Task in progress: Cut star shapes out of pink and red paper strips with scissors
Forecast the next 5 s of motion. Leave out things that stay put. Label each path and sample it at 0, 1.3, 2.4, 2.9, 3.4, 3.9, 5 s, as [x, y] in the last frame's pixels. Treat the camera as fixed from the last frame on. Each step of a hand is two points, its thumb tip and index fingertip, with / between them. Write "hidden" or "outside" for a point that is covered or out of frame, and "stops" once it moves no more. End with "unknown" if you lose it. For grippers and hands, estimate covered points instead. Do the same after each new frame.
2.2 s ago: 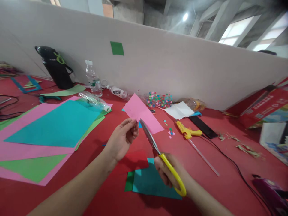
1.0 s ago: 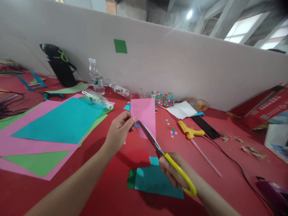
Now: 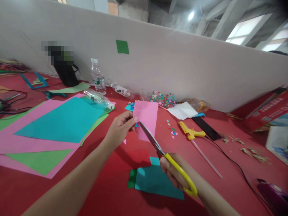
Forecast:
small pink paper sheet with star cutouts: [146, 119] [146, 117] [144, 112] [146, 114] [147, 114] [148, 114] [148, 120]
left hand: [137, 118]/[134, 124] [138, 119]/[137, 125] [140, 120]/[140, 122] [141, 122]/[141, 127] [142, 123]/[142, 128] [142, 122]/[143, 126] [140, 120]/[139, 122]
right hand: [156, 157]/[162, 170] [156, 154]/[162, 168] [155, 155]/[156, 170] [156, 153]/[155, 169] [155, 154]/[156, 169] stops

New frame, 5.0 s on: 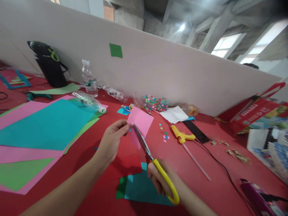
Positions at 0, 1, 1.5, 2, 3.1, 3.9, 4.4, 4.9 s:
small pink paper sheet with star cutouts: [140, 125] [139, 129] [143, 125] [139, 130] [140, 131] [141, 130] stops
right hand: [145, 163]/[149, 175] [148, 161]/[156, 174] [149, 159]/[152, 174] [148, 162]/[153, 175] [149, 161]/[153, 175] [150, 160]/[152, 175] [149, 160]/[152, 175] [144, 161]/[146, 177]

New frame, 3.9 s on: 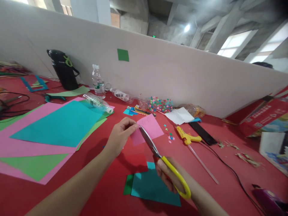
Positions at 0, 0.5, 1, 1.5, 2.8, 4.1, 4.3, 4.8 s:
yellow-handled scissors: [162, 158] [161, 157] [160, 158] [160, 158] [159, 158] [173, 141] [163, 148] [171, 145]
small pink paper sheet with star cutouts: [148, 129] [147, 127] [147, 128] [147, 129] [149, 130] [152, 186] stops
small pink paper star piece: hidden hidden hidden hidden hidden [151, 153] [155, 161] [159, 150]
left hand: [138, 124]/[137, 128] [139, 125]/[138, 128] [139, 125]/[140, 127] [140, 127]/[140, 129] [142, 128]/[138, 132] [152, 155]/[151, 158] [154, 164]/[155, 167] [158, 151]/[157, 154]
right hand: [156, 158]/[158, 174] [155, 158]/[158, 173] [150, 160]/[151, 175] [151, 158]/[155, 174] [151, 159]/[156, 172] [161, 147]/[166, 156] [157, 159]/[159, 161] [163, 154]/[164, 156]

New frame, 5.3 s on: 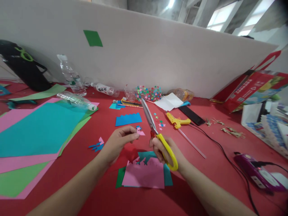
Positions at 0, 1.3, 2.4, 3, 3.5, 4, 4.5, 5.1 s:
yellow-handled scissors: [158, 134] [151, 147] [151, 147] [151, 147] [149, 148] [147, 150] stops
small pink paper star piece: [141, 133] [126, 122] stops
left hand: [140, 133]/[137, 135] [125, 123]/[124, 126] [125, 124]/[123, 126] [123, 123]/[123, 124] [125, 122]/[123, 127] stops
right hand: [149, 140]/[153, 149] [143, 151]/[153, 161] [143, 150]/[155, 159] [143, 151]/[152, 161] [142, 150]/[148, 163] [141, 152]/[147, 166] [142, 152]/[148, 165] [139, 154]/[149, 164]

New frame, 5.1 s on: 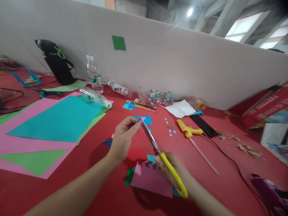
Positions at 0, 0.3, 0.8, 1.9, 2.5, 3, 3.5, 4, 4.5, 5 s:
yellow-handled scissors: [160, 154] [160, 152] [167, 139] [158, 139] [161, 138] [183, 127] [174, 132] [189, 133] [165, 143] [164, 147]
small pink paper sheet with star cutouts: [152, 180] [152, 180] [152, 180] [155, 174] [153, 165] [156, 134] [153, 136] [160, 128] [137, 109] [138, 109]
small pink paper star piece: [142, 121] [139, 123] [147, 132] hidden hidden hidden hidden hidden hidden hidden
left hand: [140, 123]/[140, 127] [138, 122]/[137, 125] [145, 132]/[146, 135] [154, 169]/[162, 157] [155, 158]/[156, 148] [141, 120]/[146, 125] [155, 141]/[150, 154] [160, 142]/[159, 150] [139, 121]/[143, 127] [145, 125]/[146, 130]
right hand: [152, 155]/[160, 168] [153, 151]/[159, 163] [161, 138]/[165, 150] [162, 152]/[166, 148] [157, 150]/[164, 149] [169, 135]/[173, 134] [161, 140]/[168, 138] [167, 138]/[170, 139] [157, 148]/[167, 153] [155, 150]/[165, 161]

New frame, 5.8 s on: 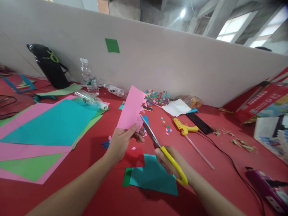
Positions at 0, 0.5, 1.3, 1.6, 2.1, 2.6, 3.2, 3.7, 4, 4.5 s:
small pink paper sheet with star cutouts: [132, 110] [133, 109] [134, 110] [133, 110] [133, 112] [128, 116] [128, 115] [126, 117] stops
left hand: [140, 124]/[141, 132] [137, 124]/[137, 133] [136, 124]/[135, 134] [136, 124]/[135, 134] [130, 118]/[132, 120] [139, 125]/[140, 128] [137, 125]/[136, 128] [138, 126]/[139, 130] stops
right hand: [154, 150]/[162, 162] [153, 150]/[162, 163] [153, 150]/[165, 160] [153, 149]/[164, 159] [151, 150]/[164, 160] [154, 149]/[162, 162] [153, 151]/[163, 162] [148, 151]/[157, 165] [149, 151]/[156, 167] [149, 152]/[160, 167]

